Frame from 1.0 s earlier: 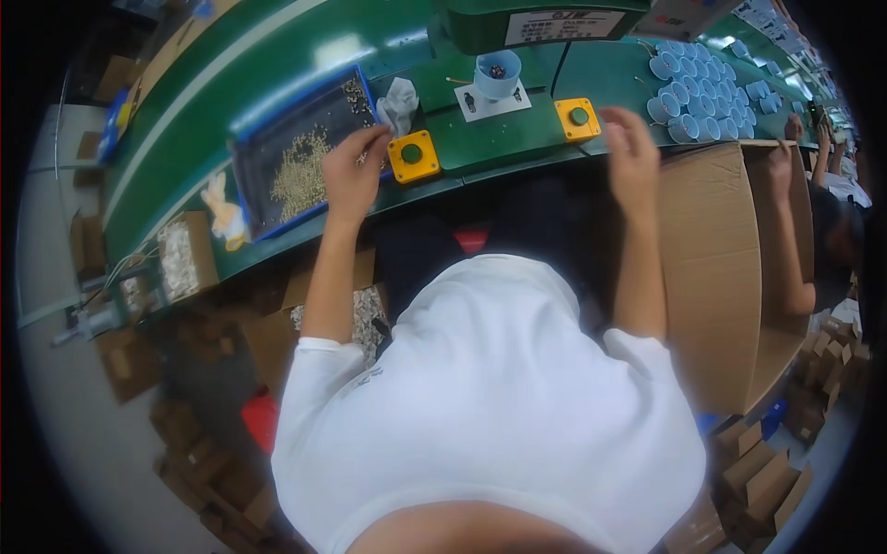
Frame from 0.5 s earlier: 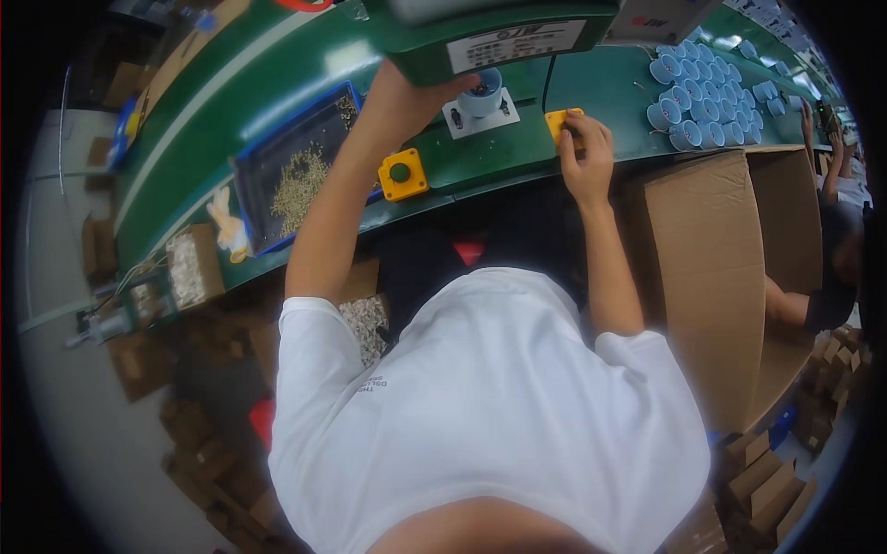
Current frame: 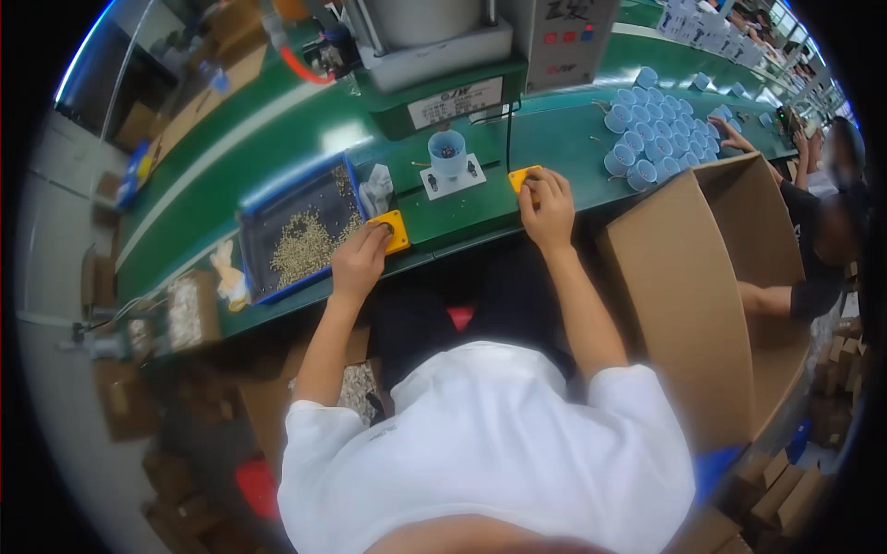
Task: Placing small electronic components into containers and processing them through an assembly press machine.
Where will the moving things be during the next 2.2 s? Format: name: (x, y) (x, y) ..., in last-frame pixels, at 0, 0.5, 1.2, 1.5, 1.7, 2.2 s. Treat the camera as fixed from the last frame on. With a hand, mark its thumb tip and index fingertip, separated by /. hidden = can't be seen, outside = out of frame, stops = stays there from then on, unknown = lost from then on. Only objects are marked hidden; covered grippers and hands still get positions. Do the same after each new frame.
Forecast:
small brass component: hidden hidden hidden (321, 206) (382, 166) (441, 148)
left hand: (385, 235)/(382, 228) (342, 202)/(338, 199) (366, 193)/(362, 188) (315, 210)/(310, 201) (380, 172)/(375, 160) (443, 147)/(434, 139)
right hand: (524, 186)/(527, 179) (795, 407)/(834, 362) unknown

